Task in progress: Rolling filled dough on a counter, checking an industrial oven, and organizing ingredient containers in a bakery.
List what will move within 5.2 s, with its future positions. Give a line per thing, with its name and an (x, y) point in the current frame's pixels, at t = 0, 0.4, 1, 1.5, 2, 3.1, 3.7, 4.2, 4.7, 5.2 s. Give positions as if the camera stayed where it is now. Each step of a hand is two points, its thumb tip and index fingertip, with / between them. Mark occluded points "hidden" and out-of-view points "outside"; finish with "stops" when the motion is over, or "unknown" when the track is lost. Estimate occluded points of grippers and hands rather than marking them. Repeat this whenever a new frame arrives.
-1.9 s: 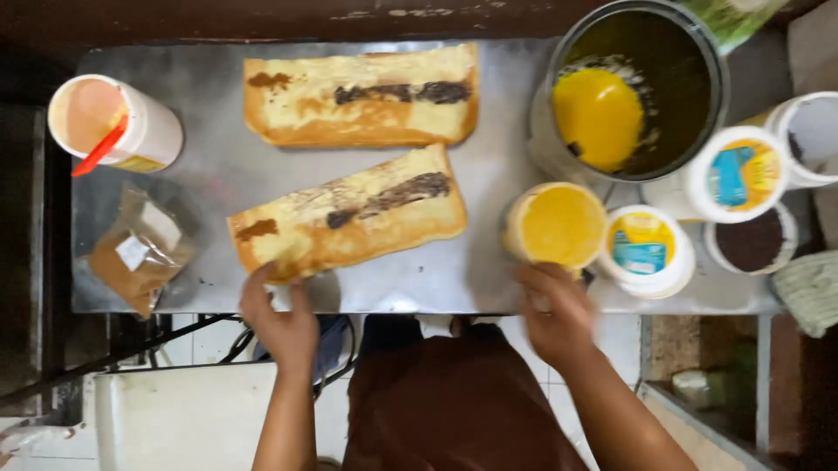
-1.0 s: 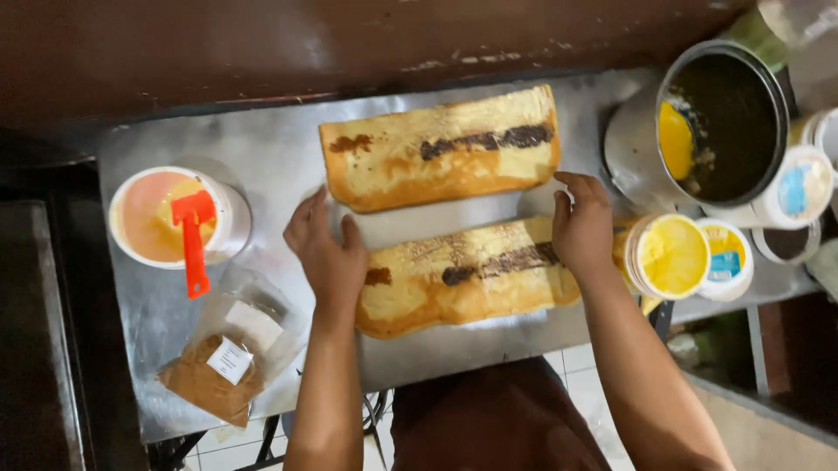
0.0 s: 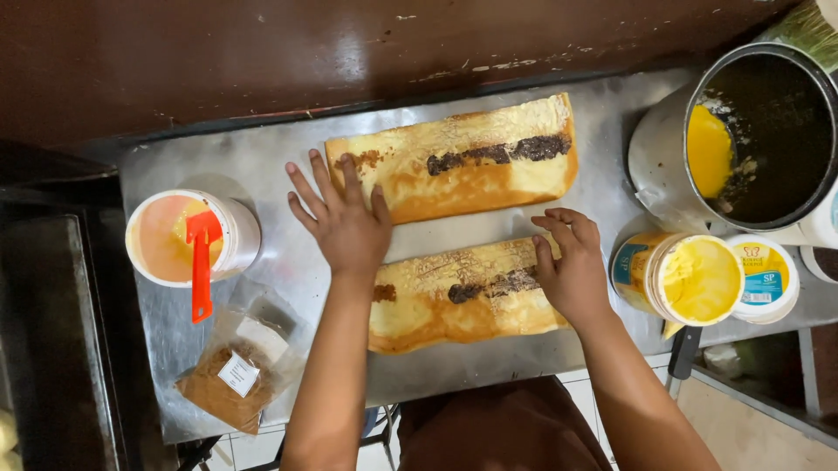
golden sponge cake sheet with chocolate filling: (453, 157) (450, 161) (448, 134) (438, 133) (436, 114) (433, 106) (436, 107) (436, 110) (439, 110) (446, 130)
left hand: (378, 193)/(346, 159) (350, 219)/(315, 204) (337, 175)/(320, 153) (425, 211)/(421, 203) (430, 130)/(402, 132) (421, 118)/(436, 86) (438, 117)/(430, 80) (426, 128)/(426, 90) (392, 139)/(372, 95) (382, 155)/(383, 128)
right hand: (539, 239)/(536, 222) (567, 180)/(580, 165) (580, 142)/(581, 130) (484, 202)/(488, 197) (468, 135)/(491, 123) (448, 123)/(438, 92) (497, 108)/(491, 81) (446, 122)/(447, 91) (463, 135)/(462, 88) (486, 132)/(468, 114)

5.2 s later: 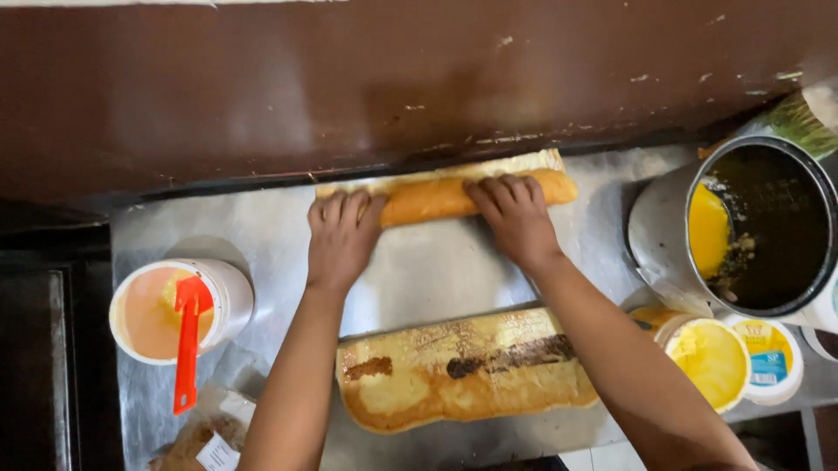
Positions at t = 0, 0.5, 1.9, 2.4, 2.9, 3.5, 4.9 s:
golden sponge cake sheet with chocolate filling: (445, 194) (442, 236) (442, 242) (440, 238) (441, 226) (443, 221) (437, 190)
left hand: (380, 222)/(383, 198) (439, 259)/(432, 227) (361, 271)/(346, 246) (387, 263)/(388, 242) (405, 237)/(398, 211) (399, 233)/(403, 204) (397, 226)/(384, 176)
right hand: (485, 205)/(468, 187) (459, 256)/(444, 229) (347, 244)/(337, 237) (451, 274)/(437, 249) (466, 249)/(468, 216) (489, 225)/(492, 193) (477, 225)/(489, 159)

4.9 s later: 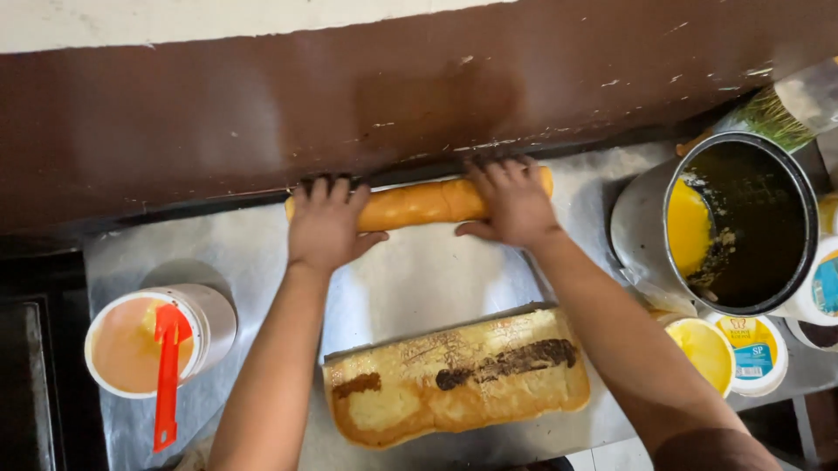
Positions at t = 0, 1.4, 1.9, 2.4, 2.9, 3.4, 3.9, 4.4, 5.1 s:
golden sponge cake sheet with chocolate filling: (419, 203) (417, 224) (417, 220) (418, 222) (417, 222) (423, 223) (422, 220) (412, 188) (409, 182)
left hand: (381, 241)/(364, 191) (417, 247)/(398, 208) (389, 261)/(364, 210) (371, 260)/(336, 216) (426, 260)/(404, 203) (383, 260)/(359, 218) (359, 267)/(359, 205) (348, 229)/(354, 183) (356, 250)/(344, 202)
right hand: (461, 236)/(470, 169) (421, 255)/(432, 200) (448, 257)/(452, 192) (481, 239)/(497, 188) (423, 263)/(426, 194) (469, 244)/(466, 192) (487, 243)/(464, 190) (485, 207)/(459, 171) (496, 218)/(471, 172)

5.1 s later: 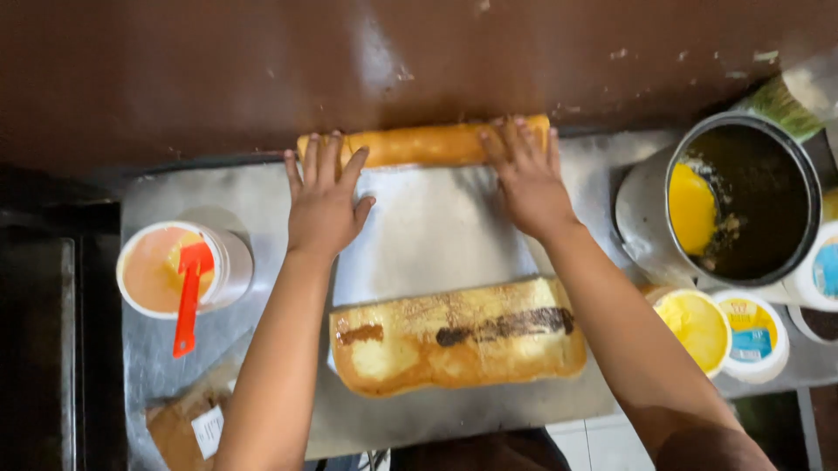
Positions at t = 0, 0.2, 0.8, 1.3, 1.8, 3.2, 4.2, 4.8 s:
golden sponge cake sheet with chocolate filling: (456, 336) (461, 338) (455, 336) (441, 271) (436, 274) (436, 274) (437, 264) (431, 193)
left hand: (371, 201)/(364, 152) (415, 302)/(420, 277) (359, 375)/(342, 365) (340, 311)/(315, 302) (370, 171)/(365, 131) (392, 176)/(397, 135) (437, 325)/(428, 317) (432, 236)/(415, 236)
right hand: (505, 183)/(484, 135) (527, 304)/(525, 291) (576, 352)/(581, 324) (564, 283)/(570, 264) (489, 156)/(480, 123) (470, 172)/(438, 131) (477, 323)/(471, 313) (465, 233)/(478, 234)

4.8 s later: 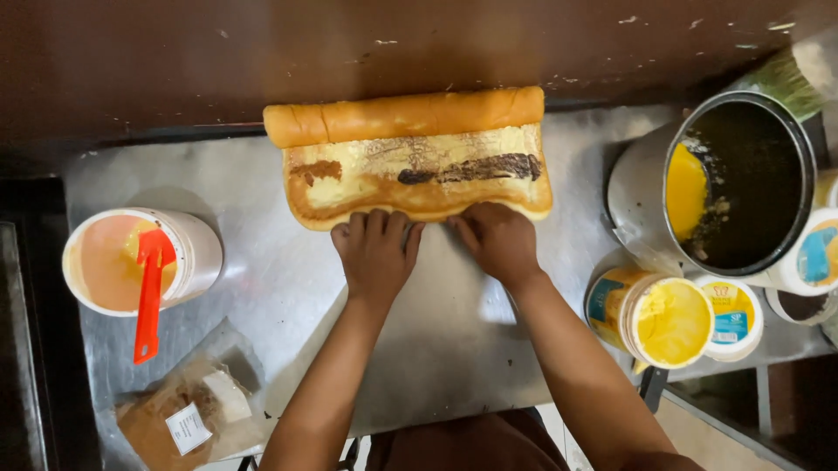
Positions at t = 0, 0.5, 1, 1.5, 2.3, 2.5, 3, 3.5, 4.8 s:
golden sponge cake sheet with chocolate filling: (416, 175) (421, 168) (419, 163) (422, 166) (422, 163) stops
left hand: (418, 224)/(400, 225) (407, 191)/(399, 176) (396, 180)/(393, 153) (442, 188)/(449, 155) (443, 171)/(435, 140) (392, 192)/(394, 171) (366, 173)/(365, 148) (402, 181)/(403, 147) (421, 179)/(422, 143)
right hand: (453, 220)/(466, 220) (470, 194)/(467, 183) (468, 160)/(470, 151) (487, 185)/(477, 168) (450, 168)/(446, 146) (449, 169)/(444, 145) (416, 179)/(403, 150) (459, 193)/(462, 151) (464, 169)/(456, 132)

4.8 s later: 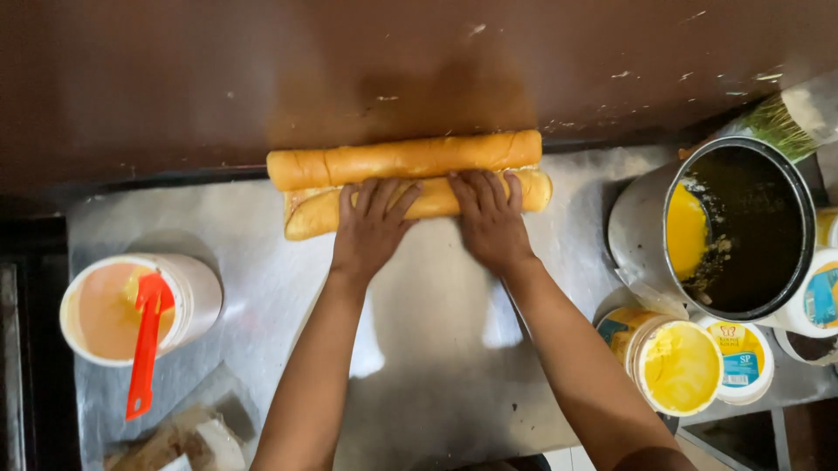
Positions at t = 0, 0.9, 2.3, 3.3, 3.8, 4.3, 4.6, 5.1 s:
golden sponge cake sheet with chocolate filling: (418, 199) (431, 360) (424, 314) (426, 314) (426, 316) (435, 366) (432, 354) (425, 339)
left hand: (418, 220)/(419, 186) (450, 382)/(443, 350) (390, 349)/(378, 297) (396, 351)/(380, 292) (370, 359)/(340, 292) (421, 407)/(420, 361) (419, 385)/(413, 337) (389, 370)/(370, 325)
right hand: (461, 210)/(453, 175) (469, 375)/(472, 352) (473, 350)/(491, 276) (485, 343)/(493, 281) (497, 354)/(510, 271) (450, 391)/(459, 350) (445, 387)/(461, 322) (476, 366)/(491, 311)

